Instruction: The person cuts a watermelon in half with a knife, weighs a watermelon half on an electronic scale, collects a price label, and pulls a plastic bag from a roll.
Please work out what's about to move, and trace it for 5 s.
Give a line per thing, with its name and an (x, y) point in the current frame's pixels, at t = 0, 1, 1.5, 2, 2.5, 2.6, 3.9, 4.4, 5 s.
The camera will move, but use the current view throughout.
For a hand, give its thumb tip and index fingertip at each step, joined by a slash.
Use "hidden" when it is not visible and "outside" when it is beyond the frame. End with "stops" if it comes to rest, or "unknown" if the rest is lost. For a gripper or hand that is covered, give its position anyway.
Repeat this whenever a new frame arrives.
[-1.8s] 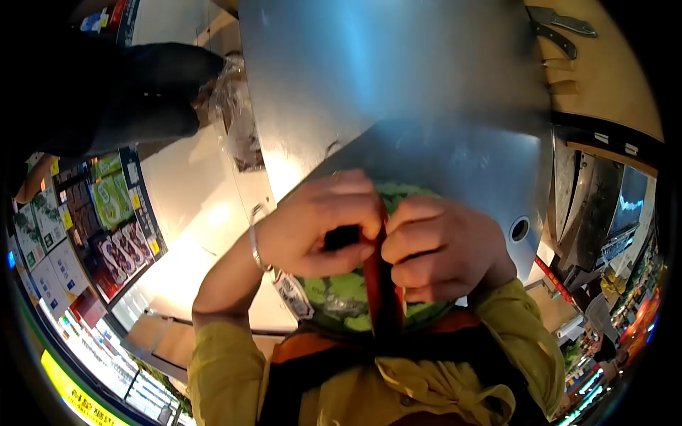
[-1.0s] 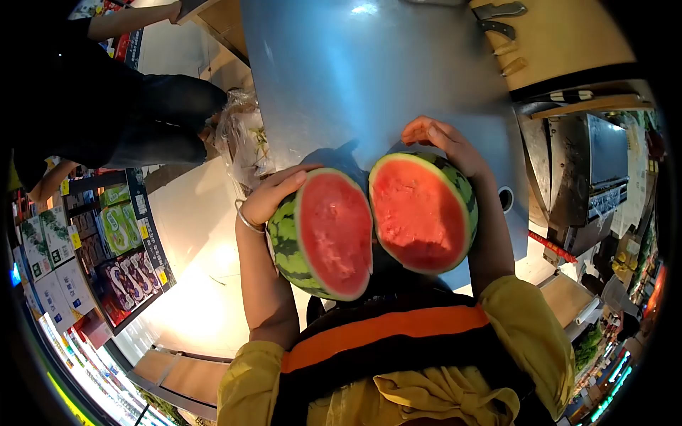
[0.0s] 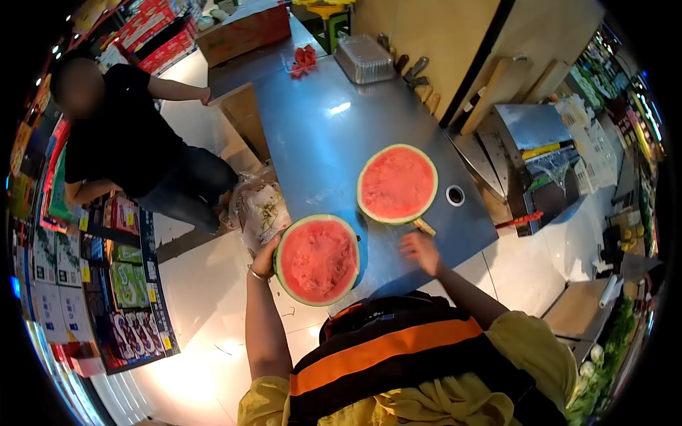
watermelon half: (318, 260) (432, 277) (513, 256) (541, 215) (537, 223) (535, 226) (513, 232) (578, 172) (567, 139)
left hand: (279, 235)/(293, 230) (374, 273)/(387, 265) (478, 253)/(477, 248) (517, 208)/(513, 203) (517, 230)/(511, 221) (516, 235)/(509, 225) (483, 237)/(482, 225) (568, 153)/(561, 151) (555, 124)/(555, 126)
right hand: (415, 233)/(403, 241) (484, 237)/(451, 240) (549, 221)/(522, 226) (577, 179)/(551, 182) (560, 179)/(536, 189) (556, 182)/(532, 192) (542, 188)/(518, 198) (607, 155)/(582, 151) (586, 120)/(567, 125)

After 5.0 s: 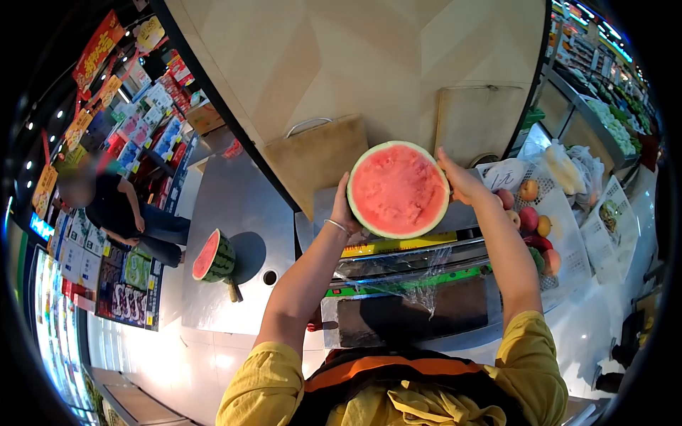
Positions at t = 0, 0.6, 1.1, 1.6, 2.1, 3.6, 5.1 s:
watermelon half: (397, 190) (396, 198) (390, 195) (392, 193) (394, 192) (593, 380) hidden
left hand: (346, 173)/(374, 173) (341, 180)/(372, 183) (327, 188)/(361, 189) (324, 191)/(352, 191) (321, 194)/(346, 194) (591, 347)/(595, 346) (658, 204)/(660, 208)
right hand: (439, 147)/(428, 165) (456, 159)/(437, 168) (454, 162)/(440, 169) (456, 170)/(451, 168) (454, 172)/(447, 167) unknown

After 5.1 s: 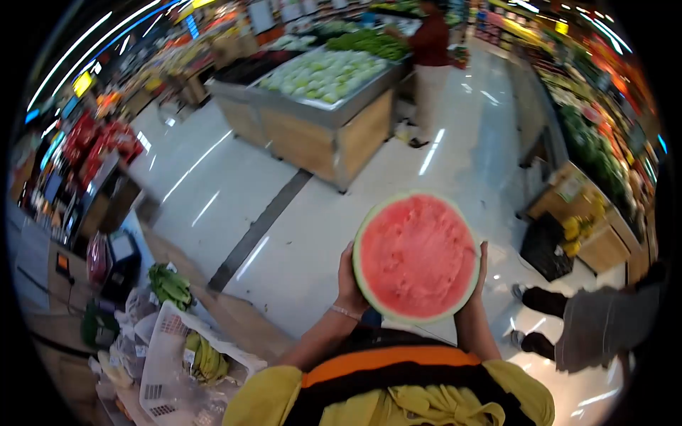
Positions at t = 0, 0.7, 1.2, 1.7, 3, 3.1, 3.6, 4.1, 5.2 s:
watermelon half: (417, 257) (222, 128) (151, 154) (125, 204) (117, 297) stops
left hand: (349, 243)/(377, 236) (191, 141)/(200, 134) (137, 165)/(140, 162) (121, 208)/(119, 211) (119, 315)/(119, 313) (116, 313)/(118, 312) (112, 314)/(115, 313) (104, 309)/(111, 315) (91, 271)/(95, 276)
right hand: (484, 242)/(449, 236) (236, 97)/(224, 110) (149, 126)/(145, 141) (111, 193)/(117, 207) (99, 291)/(109, 299) (100, 290)/(110, 299) (100, 287)/(108, 298) (100, 292)/(112, 299) (92, 229)/(96, 234)

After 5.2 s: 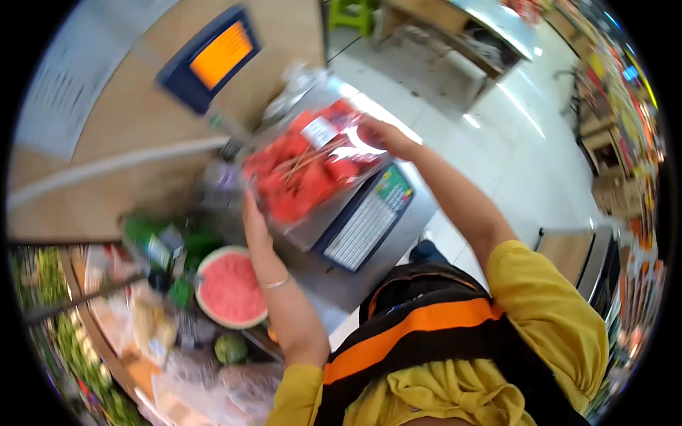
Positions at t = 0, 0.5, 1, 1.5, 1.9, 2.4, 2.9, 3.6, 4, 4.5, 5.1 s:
watermelon half: (231, 288) (231, 288) (231, 288) (231, 288) (231, 288) (231, 288) (231, 288) (235, 289) (266, 307) (293, 179) (302, 149)
clear box of watermelon chunks: (312, 162) (404, 161) (593, 240) (575, 341) (564, 358) (562, 359) hidden hidden hidden hidden hidden
left hand: (245, 191)/(247, 183) (422, 166)/(409, 146) (605, 221)/(600, 220) (598, 325)/(596, 323) (584, 355)/(581, 347) (579, 323)/(577, 318) (418, 352)/(424, 345) (205, 335)/(211, 319) (232, 351)/(235, 326) (222, 220)/(252, 190) (248, 186)/(258, 167)
right hand: (363, 120)/(354, 129) (464, 142)/(443, 125) (617, 278)/(612, 262) (587, 375)/(587, 366) (584, 375)/(581, 369) (578, 373)/(578, 373) (549, 270)/(544, 259) (223, 249)/(231, 255) (251, 268)/(253, 274) (308, 108)/(301, 137) (335, 81)/(319, 99)

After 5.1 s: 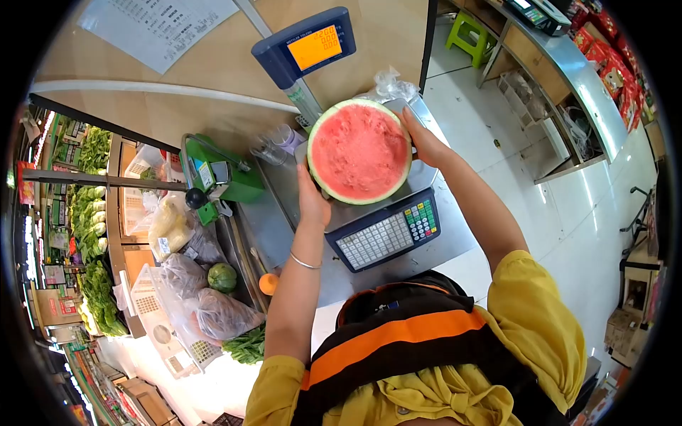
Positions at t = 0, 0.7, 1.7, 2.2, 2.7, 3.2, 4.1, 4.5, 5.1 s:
left hand: (297, 163)/(315, 151) (290, 227)/(308, 222) (295, 250)/(307, 247) (289, 254)/(300, 250) (288, 255)/(300, 252) (295, 250)/(306, 248) (292, 259)/(302, 256) (291, 263)/(301, 259) (296, 232)/(305, 221)
right hand: (406, 108)/(390, 116) (422, 236)/(434, 211) (415, 232)/(434, 213) (416, 233)/(434, 213) (422, 235)/(433, 212) (423, 233)/(435, 215) (433, 230)/(433, 212) (439, 193)/(445, 167) (471, 153)/(470, 157)

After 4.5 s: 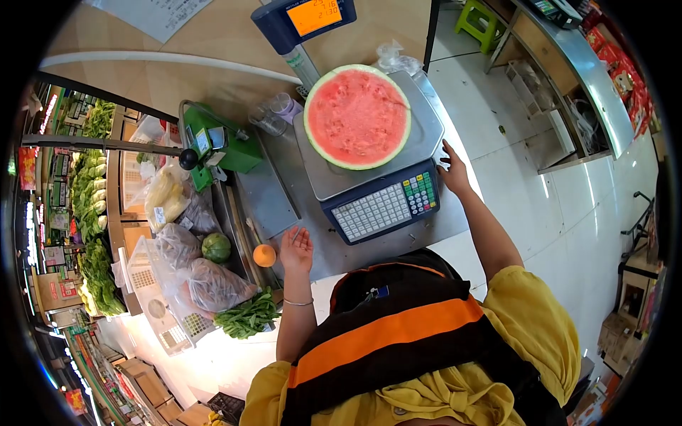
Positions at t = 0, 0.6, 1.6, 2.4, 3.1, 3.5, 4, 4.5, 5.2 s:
watermelon half: (357, 117) (357, 117) (280, 327) (197, 417) (125, 344) (105, 273) (96, 188) (112, 112) (148, 45)
white price label: hidden (478, 120) (254, 270) (161, 401) (106, 323) (94, 255) (92, 167) (114, 94) (155, 34)
left hand: (285, 231)/(296, 228) (290, 197)/(300, 188) (238, 365)/(243, 353) outside (117, 354)/(116, 347) (94, 278)/(97, 269) (85, 193)/(88, 185) (101, 112)/(105, 107) (141, 39)/(146, 38)
right hand: (439, 166)/(446, 140) (473, 126)/(472, 131) (263, 271)/(268, 285) (163, 401)/(167, 404) (109, 325)/(110, 326) (95, 257)/(95, 255) (92, 169)/(92, 168) (114, 95)/(115, 94) (153, 36)/(155, 35)

